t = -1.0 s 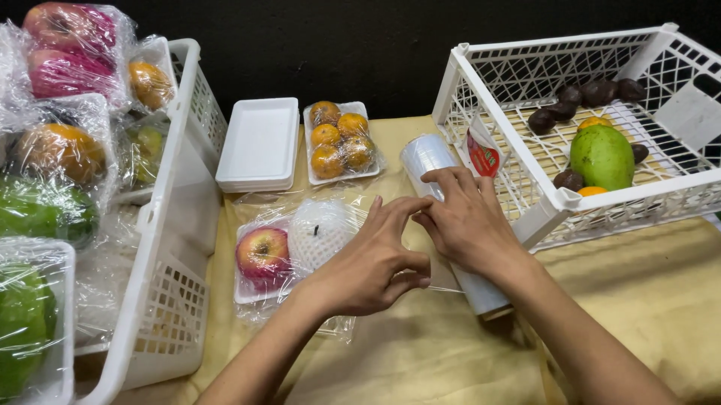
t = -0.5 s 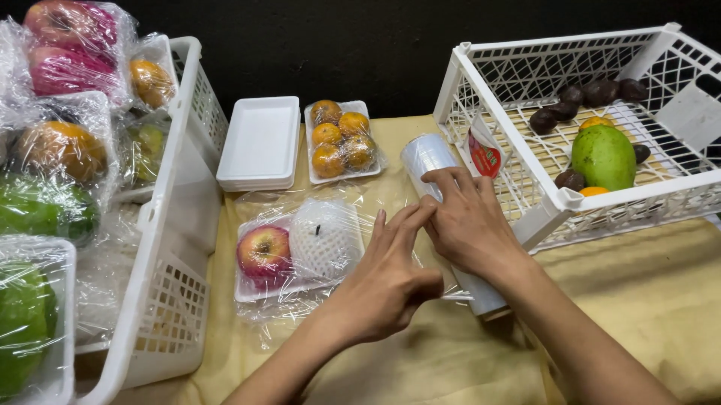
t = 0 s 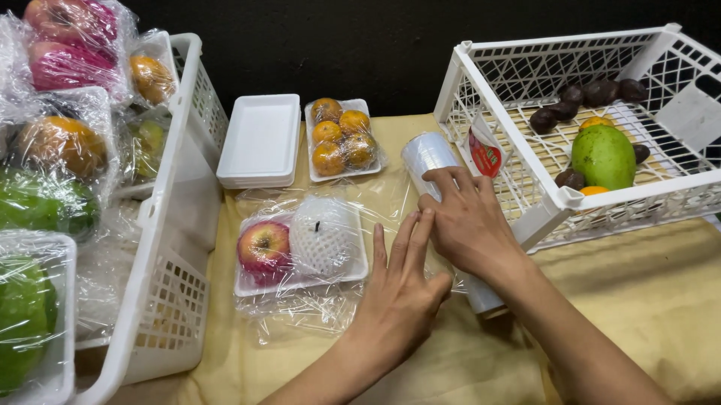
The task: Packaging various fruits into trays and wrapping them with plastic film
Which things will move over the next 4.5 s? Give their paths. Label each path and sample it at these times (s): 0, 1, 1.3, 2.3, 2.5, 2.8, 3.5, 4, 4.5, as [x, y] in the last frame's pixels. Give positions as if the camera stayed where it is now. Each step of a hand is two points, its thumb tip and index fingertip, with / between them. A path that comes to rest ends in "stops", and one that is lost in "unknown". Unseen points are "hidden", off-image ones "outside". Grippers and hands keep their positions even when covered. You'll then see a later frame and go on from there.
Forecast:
film-covered tray with apple and netted pear: [301, 250] [301, 250] [301, 250] [301, 250] [301, 250] [301, 250] [301, 250] [301, 250] [286, 231]
left hand: [446, 293]/[434, 291] [405, 234]/[400, 213] [389, 215]/[391, 204] [396, 199]/[391, 197] [397, 195]/[389, 194] [388, 190]/[382, 189] [380, 195]/[387, 198] [377, 195]/[394, 203] [387, 192]/[412, 209]
right hand: [427, 214]/[428, 210] [426, 218]/[431, 203] [429, 208]/[432, 205] [410, 198]/[419, 197] [416, 195]/[425, 205] [414, 195]/[424, 206] [427, 196]/[423, 209] [427, 203]/[431, 215] [435, 191]/[437, 208]

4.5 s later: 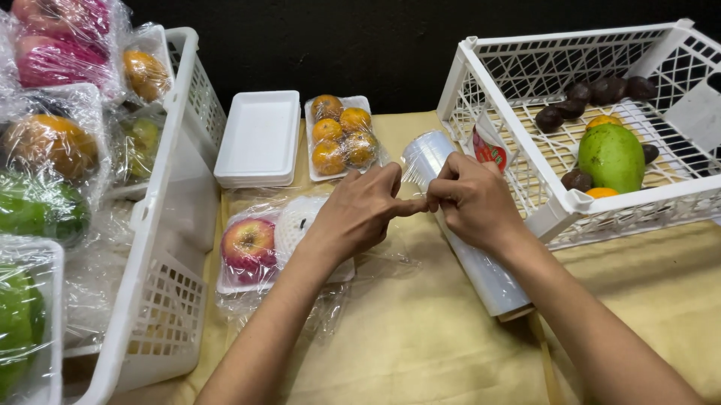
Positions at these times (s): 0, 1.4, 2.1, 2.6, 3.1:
left hand: [390, 194]/[415, 212] [370, 192]/[385, 189] [383, 189]/[378, 191] [347, 188]/[355, 187] [379, 182]/[384, 179]
right hand: [439, 193]/[441, 210] [421, 212]/[459, 231] [417, 194]/[417, 174] [422, 182]/[402, 164] [410, 183]/[405, 169]

